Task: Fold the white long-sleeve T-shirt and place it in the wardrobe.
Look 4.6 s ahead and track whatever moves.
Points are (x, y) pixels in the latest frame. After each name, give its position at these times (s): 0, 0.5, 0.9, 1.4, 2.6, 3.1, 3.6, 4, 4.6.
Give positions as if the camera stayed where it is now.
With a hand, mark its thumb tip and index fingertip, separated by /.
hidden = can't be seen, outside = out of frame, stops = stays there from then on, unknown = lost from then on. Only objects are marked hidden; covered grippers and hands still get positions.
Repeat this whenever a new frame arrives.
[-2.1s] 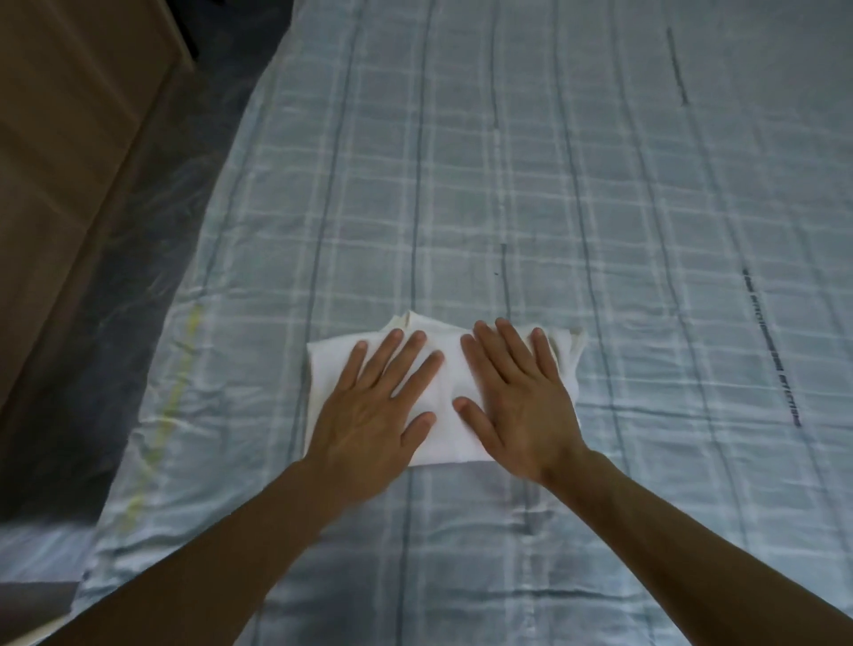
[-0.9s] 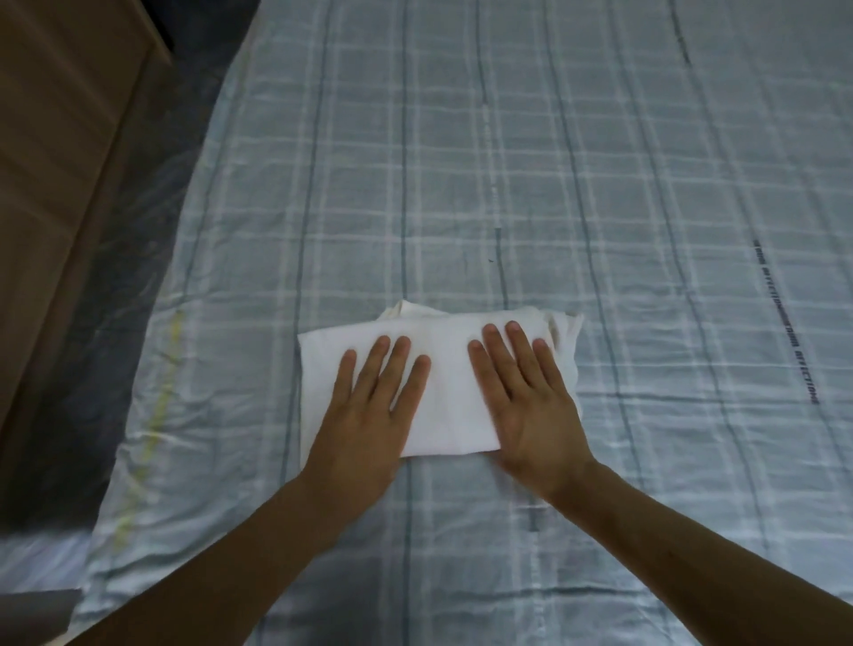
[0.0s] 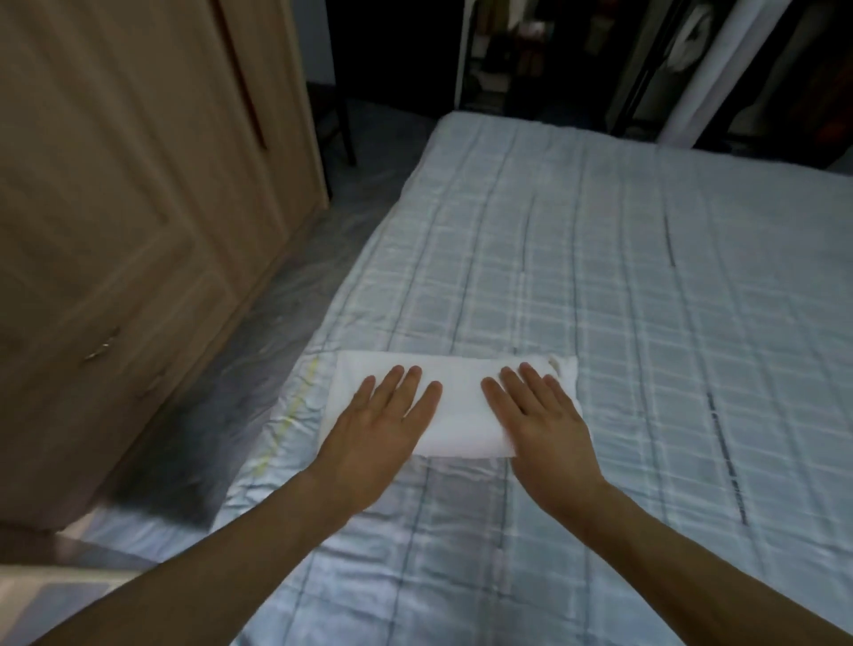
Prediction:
folded white long-sleeve T-shirt: (453, 404) (53, 274) hidden hidden hidden hidden hidden hidden hidden
left hand: (364, 458)/(420, 386) outside unknown
right hand: (524, 457)/(497, 390) (377, 353)/(229, 146) unknown

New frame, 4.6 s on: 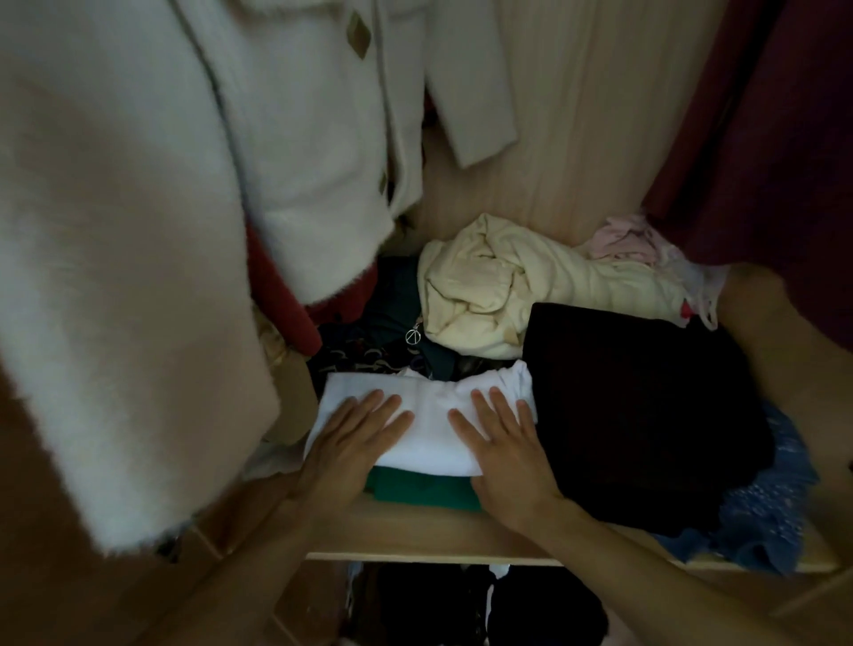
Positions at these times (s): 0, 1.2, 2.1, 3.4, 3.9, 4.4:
left hand: (370, 441)/(404, 414) (410, 437)/(401, 397) (517, 515)/(505, 442) unknown
right hand: (488, 485)/(459, 415) (445, 431)/(463, 411) (649, 550)/(643, 463) unknown

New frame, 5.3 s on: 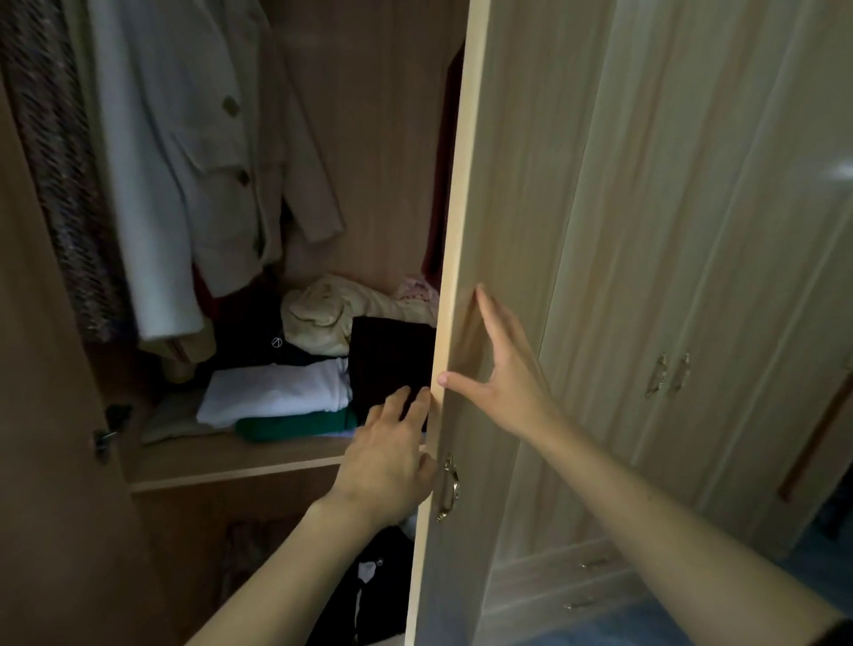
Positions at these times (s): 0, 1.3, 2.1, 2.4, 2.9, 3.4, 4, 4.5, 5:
right-hinged wooden wardrobe door: (496, 306) (469, 278) (439, 325) stops
left-hinged wooden wardrobe door: (47, 426) (47, 426) (47, 426) (47, 426) (47, 426) (47, 426) outside outside (62, 357)
left hand: (429, 450)/(426, 380) (351, 378)/(347, 325) (348, 361)/(341, 320) (321, 385)/(302, 349) (195, 453)/(171, 407) outside outside outside (7, 517)/(68, 383)
right hand: (436, 376)/(484, 280) (364, 333)/(373, 260) (359, 326)/(370, 263) (324, 366)/(333, 315) (214, 428)/(231, 372) outside/(60, 462) outside outside (47, 602)/(93, 449)

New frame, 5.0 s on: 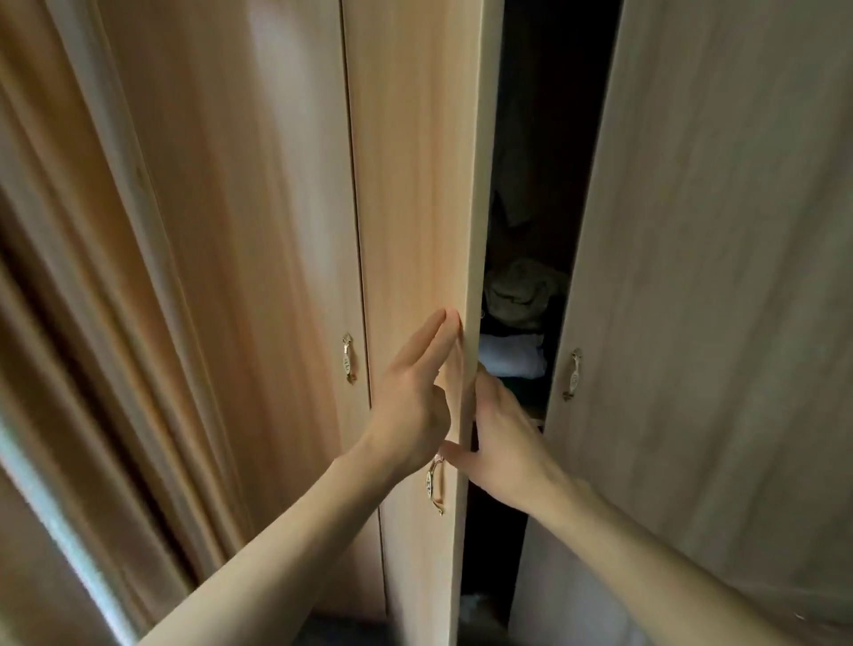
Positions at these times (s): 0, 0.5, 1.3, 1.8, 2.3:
left-hinged wooden wardrobe door: (416, 300) (447, 294) (448, 269) (434, 250) (433, 250)
left hand: (413, 388)/(447, 312) (520, 375)/(544, 310) (548, 335)/(560, 280) (546, 325)/(557, 269) (540, 309)/(560, 260)
right hand: (429, 444)/(449, 358) (525, 388)/(566, 317) (563, 318)/(598, 272) (562, 301)/(619, 241) (561, 301)/(615, 240)

